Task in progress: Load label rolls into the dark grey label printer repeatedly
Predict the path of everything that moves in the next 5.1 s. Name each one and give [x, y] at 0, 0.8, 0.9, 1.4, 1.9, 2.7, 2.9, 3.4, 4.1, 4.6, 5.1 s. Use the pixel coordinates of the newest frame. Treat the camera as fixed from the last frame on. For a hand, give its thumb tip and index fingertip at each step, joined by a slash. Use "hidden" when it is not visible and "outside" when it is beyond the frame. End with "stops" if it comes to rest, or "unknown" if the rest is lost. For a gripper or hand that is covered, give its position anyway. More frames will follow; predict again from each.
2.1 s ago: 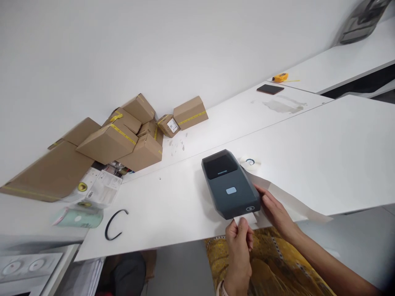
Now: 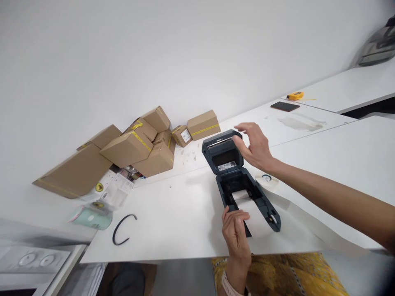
small white label roll: [241, 197] [241, 197] [241, 197] [243, 197] [241, 194] [298, 192] stops
large white label roll: [267, 181] [267, 181] [267, 181] [267, 181] [267, 181] [267, 181] [267, 181] [277, 173] [238, 192] [240, 193] [240, 194]
left hand: [236, 218]/[253, 221] [228, 186]/[219, 178] [228, 186]/[219, 177] [225, 186]/[216, 176] [222, 187]/[212, 175] [222, 187]/[213, 176] [222, 187]/[214, 176] [222, 187]/[215, 177] [222, 188]/[225, 182] [225, 187]/[226, 183] [231, 193]/[225, 182]
right hand: [236, 137]/[233, 128] [226, 140]/[222, 135] [228, 142]/[223, 137] [244, 194]/[244, 196] [252, 195]/[242, 188] [301, 188]/[287, 177] [282, 186]/[269, 169] [277, 180]/[263, 164] [239, 206]/[227, 189] [233, 202]/[226, 190] [228, 185]/[226, 182]

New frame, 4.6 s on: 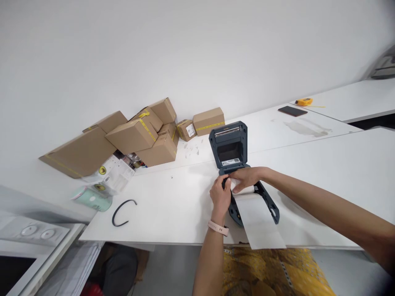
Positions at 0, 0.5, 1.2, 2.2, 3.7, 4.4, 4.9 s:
dark grey label printer: [238, 177] [238, 177] [246, 184] [247, 193] stops
left hand: [228, 180]/[229, 176] [234, 186]/[229, 176] [239, 230]/[227, 221] [235, 201]/[223, 193] [266, 233]/[266, 252] [247, 237]/[247, 251] [239, 215]/[225, 200]
right hand: [235, 194]/[227, 184] [234, 177]/[230, 174] [264, 171]/[250, 163] [266, 203]/[264, 186] [279, 203]/[265, 191] [257, 208]/[248, 198] [270, 211]/[265, 190]

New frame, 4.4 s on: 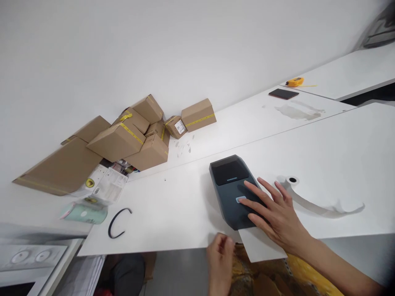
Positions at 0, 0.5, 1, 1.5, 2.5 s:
dark grey label printer: [236, 192] [239, 191] [237, 185] [231, 174] [227, 176]
left hand: [240, 240]/[242, 254] [229, 220]/[216, 202] [205, 202]/[198, 184] [217, 177]/[212, 170] [215, 177]/[203, 168]
right hand: [248, 210]/[238, 200] [262, 212]/[256, 188] [255, 188]/[249, 161] [216, 111]/[218, 116] [240, 193]/[223, 182]

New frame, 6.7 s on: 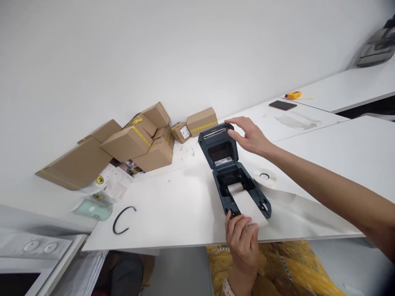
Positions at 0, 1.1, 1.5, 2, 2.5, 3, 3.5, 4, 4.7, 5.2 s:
dark grey label printer: [233, 177] [239, 189] [240, 189] [241, 190] [239, 190] [239, 190] [239, 190] [241, 189] [235, 179] [235, 178]
left hand: [251, 227]/[260, 228] [245, 235]/[254, 234] [227, 208]/[214, 199] [234, 206]/[218, 197] [233, 229]/[243, 241] [255, 220]/[263, 241] [229, 224]/[232, 245] [232, 217]/[217, 203] [222, 175]/[213, 169] [225, 178]/[214, 169]
right hand: [229, 131]/[223, 123] [258, 199]/[257, 183] [258, 198]/[260, 186] [259, 201]/[258, 191] [266, 212]/[257, 195] [266, 216]/[252, 201] [246, 208]/[240, 195] [261, 213]/[262, 189] [227, 139]/[231, 120] [232, 155]/[226, 155]

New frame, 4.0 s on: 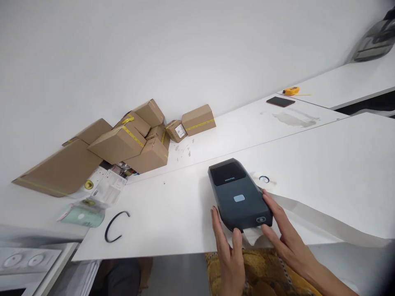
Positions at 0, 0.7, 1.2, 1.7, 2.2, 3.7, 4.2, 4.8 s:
dark grey label printer: [239, 195] [233, 184] [233, 182] [234, 184] [232, 180] stops
small white label roll: [234, 194] [234, 194] [234, 194] [234, 194] [234, 194] hidden [261, 164] [260, 166]
left hand: [231, 228]/[214, 210] [219, 179]/[209, 172] [222, 182]/[210, 172] [222, 183]/[206, 170] [223, 183]/[208, 171] [221, 182]/[210, 172] [222, 183]/[212, 172] [222, 182]/[220, 175]
right hand: [262, 223]/[263, 196] [224, 141]/[228, 120] [230, 160]/[222, 159] [222, 166]/[219, 169] [219, 160]/[213, 155] unknown

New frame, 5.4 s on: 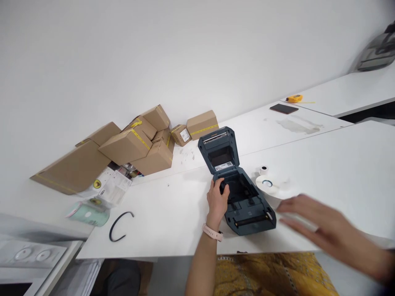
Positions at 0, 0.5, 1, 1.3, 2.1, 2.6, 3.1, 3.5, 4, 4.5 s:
large white label roll: [267, 187] [267, 187] [267, 187] [267, 187] [267, 187] [282, 194] [232, 189] [233, 192] stops
left hand: [226, 185]/[225, 179] [226, 185]/[225, 178] [226, 185]/[225, 179] [225, 185]/[226, 178] [224, 185]/[223, 178] [222, 186]/[225, 180] [217, 184]/[223, 181] [217, 183]/[222, 181] [218, 184]/[223, 179] [209, 213]/[211, 206]
right hand: [286, 214]/[278, 207] [267, 231]/[260, 229] [269, 231]/[269, 217] [265, 233]/[268, 212] [272, 194]/[261, 175] [279, 199]/[274, 178] [234, 201]/[222, 184] [235, 203]/[222, 186] [229, 199]/[222, 183] [234, 198]/[225, 190]

